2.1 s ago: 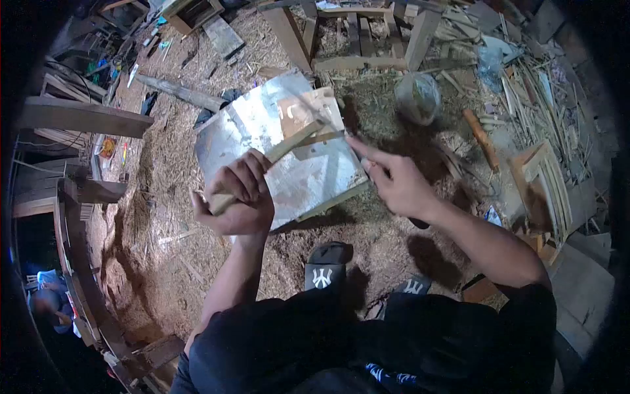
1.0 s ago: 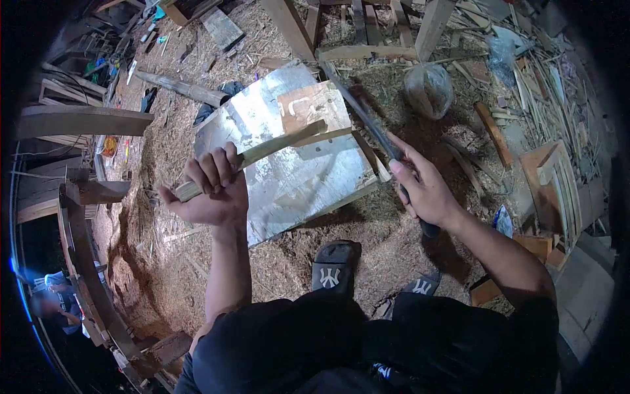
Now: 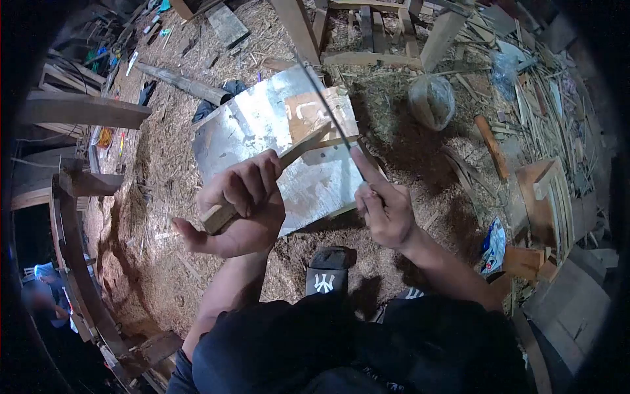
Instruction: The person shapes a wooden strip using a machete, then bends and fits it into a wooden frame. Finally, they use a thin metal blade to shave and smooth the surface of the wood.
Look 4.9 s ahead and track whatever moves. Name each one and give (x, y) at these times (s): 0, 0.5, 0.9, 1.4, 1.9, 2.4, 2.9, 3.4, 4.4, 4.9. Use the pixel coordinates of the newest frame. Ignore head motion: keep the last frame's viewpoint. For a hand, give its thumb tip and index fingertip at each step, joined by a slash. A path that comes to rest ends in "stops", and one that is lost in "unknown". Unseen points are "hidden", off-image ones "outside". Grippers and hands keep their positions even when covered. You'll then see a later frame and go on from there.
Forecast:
black-handled machete: (345, 140) (340, 140) (354, 130) (344, 147) (360, 144) (352, 145) (350, 151) (342, 159) (364, 139) (368, 142)
left hand: (163, 228)/(242, 211) (155, 204)/(231, 194) (162, 201)/(238, 194) (162, 195)/(236, 191) (162, 199)/(235, 193) (167, 196)/(238, 193) (167, 192)/(240, 190) (169, 200)/(238, 192) (169, 184)/(237, 179) (170, 182)/(237, 180)
right hand: (364, 186)/(354, 146) (362, 182)/(352, 146) (374, 191)/(370, 153) (365, 197)/(357, 161) (373, 194)/(370, 157) (367, 200)/(363, 164) (368, 198)/(360, 163) (364, 205)/(355, 170) (379, 197)/(376, 154) (376, 204)/(372, 165)

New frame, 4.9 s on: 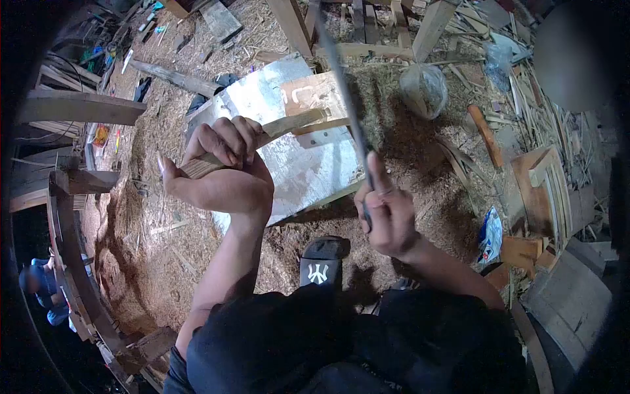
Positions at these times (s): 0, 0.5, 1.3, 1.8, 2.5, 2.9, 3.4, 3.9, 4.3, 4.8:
black-handled machete: (354, 123) (347, 146) (338, 140) (358, 121) (353, 135) (359, 140) (337, 143) (342, 139) (342, 143) (351, 138)
left hand: (157, 162)/(222, 159) (154, 159)/(221, 157) (156, 153)/(216, 155) (159, 157)/(219, 157) (157, 160)/(219, 159) (161, 149)/(200, 156) (161, 150)/(204, 158) (160, 151)/(210, 159) (166, 151)/(215, 162) (162, 157)/(217, 166)
right hand: (365, 186)/(359, 146) (359, 182)/(351, 151) (360, 187)/(349, 154) (373, 179)/(362, 137) (366, 188)/(356, 148) (373, 178)/(365, 145) (353, 183)/(347, 149) (360, 184)/(353, 147) (358, 184)/(351, 149) (363, 183)/(357, 148)

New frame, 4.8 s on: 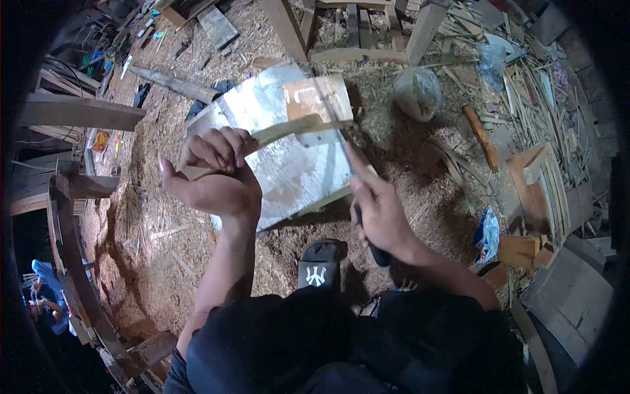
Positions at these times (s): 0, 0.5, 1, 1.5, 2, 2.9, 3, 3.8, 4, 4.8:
wooden strip: (256, 140) (248, 136) (254, 135) (249, 141) (255, 140) (272, 129) (272, 128) (289, 123) (296, 133) (271, 126)
black-handled machete: (344, 141) (382, 115) (374, 87) (331, 84) (327, 88) (356, 80) (357, 78) (376, 71) (375, 74) (385, 84)
left hand: (163, 160)/(215, 169) (161, 148)/(195, 158) (182, 141)/(197, 147) (176, 144)/(191, 152) (184, 146)/(196, 155) (186, 134)/(209, 140) (185, 132)/(213, 135) (218, 126)/(230, 130) (254, 150)/(257, 145) (238, 139)/(234, 144)
right hand: (356, 184)/(350, 150) (373, 158)/(373, 161) (362, 98)/(376, 111) (326, 98)/(326, 104) (325, 115)/(325, 120) (345, 112)/(340, 115) (346, 111)/(342, 114) (361, 88)/(359, 98) (361, 87)/(361, 100) (374, 94)/(367, 101)

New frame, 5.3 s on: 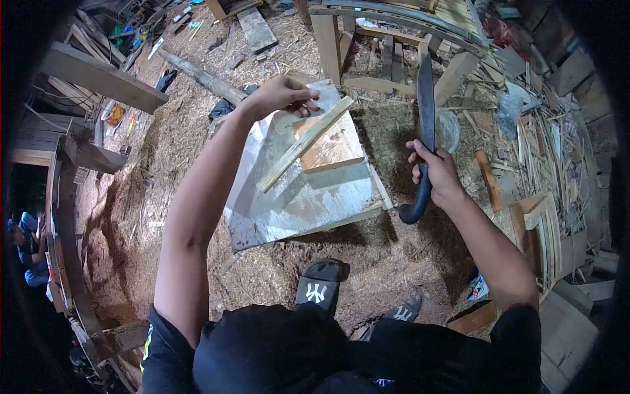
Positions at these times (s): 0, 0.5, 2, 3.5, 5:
wooden strip: (305, 142) (302, 144) (276, 126) (281, 160) (282, 155)
black-handled machete: (427, 128) (429, 133) (423, 184) (354, 165) (347, 159)
left hand: (316, 90)/(314, 99) (335, 95)/(324, 103) (195, 103)/(212, 100) (215, 135)/(241, 170) (213, 125)/(239, 163)
right hand: (417, 140)/(409, 145) (419, 141)/(411, 147) (420, 176)/(416, 183) (368, 203)/(364, 166) (369, 196)/(361, 159)

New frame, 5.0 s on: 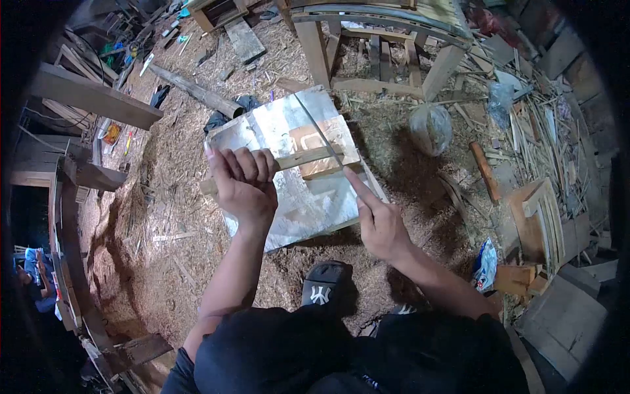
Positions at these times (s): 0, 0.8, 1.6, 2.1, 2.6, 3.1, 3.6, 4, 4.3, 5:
wooden strip: (276, 164) (285, 161) (288, 162) (281, 158) (269, 166) (259, 153) (261, 153) (257, 158) (260, 152) (263, 151)
black-handled machete: (340, 163) (396, 116) (352, 123) (354, 166) (348, 153) (350, 117) (354, 112) (347, 160) (344, 166) (392, 117)
left hand: (207, 141)/(235, 175) (218, 133)/(248, 166) (224, 132)/(253, 171) (225, 125)/(253, 159) (230, 141)/(259, 174) (226, 123)/(249, 153) (225, 120)/(246, 153) (223, 131)/(240, 167) (218, 121)/(233, 160) (215, 121)/(234, 159)
right hand: (363, 198)/(352, 162) (393, 194)/(401, 145) (379, 181)/(371, 140) (368, 181)/(355, 155) (364, 178)/(356, 149) (363, 185)/(361, 142) (362, 182)/(364, 133) (354, 199)/(358, 166) (352, 202)/(353, 171) (380, 193)/(376, 157)

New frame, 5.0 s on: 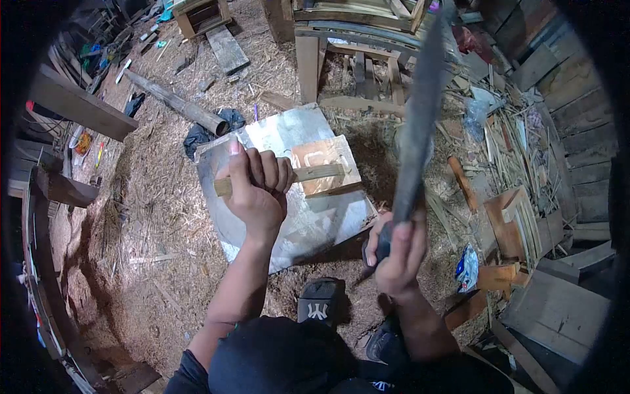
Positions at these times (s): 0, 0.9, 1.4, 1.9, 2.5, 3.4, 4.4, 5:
black-handled machete: (415, 148) (420, 152) (419, 164) (347, 185) (364, 177) (360, 186) (411, 158) (346, 193)
left hand: (230, 140)/(251, 184) (234, 145)/(256, 188) (240, 145)/(259, 186) (244, 145)/(266, 191) (239, 143)/(259, 186) stops
right hand: (406, 218)/(398, 184) (388, 216)/(369, 236) (387, 232)/(367, 242) (356, 218)/(359, 233) (374, 213)/(362, 239) (366, 214)/(355, 245) (380, 222)/(358, 248) (357, 210)/(350, 243)

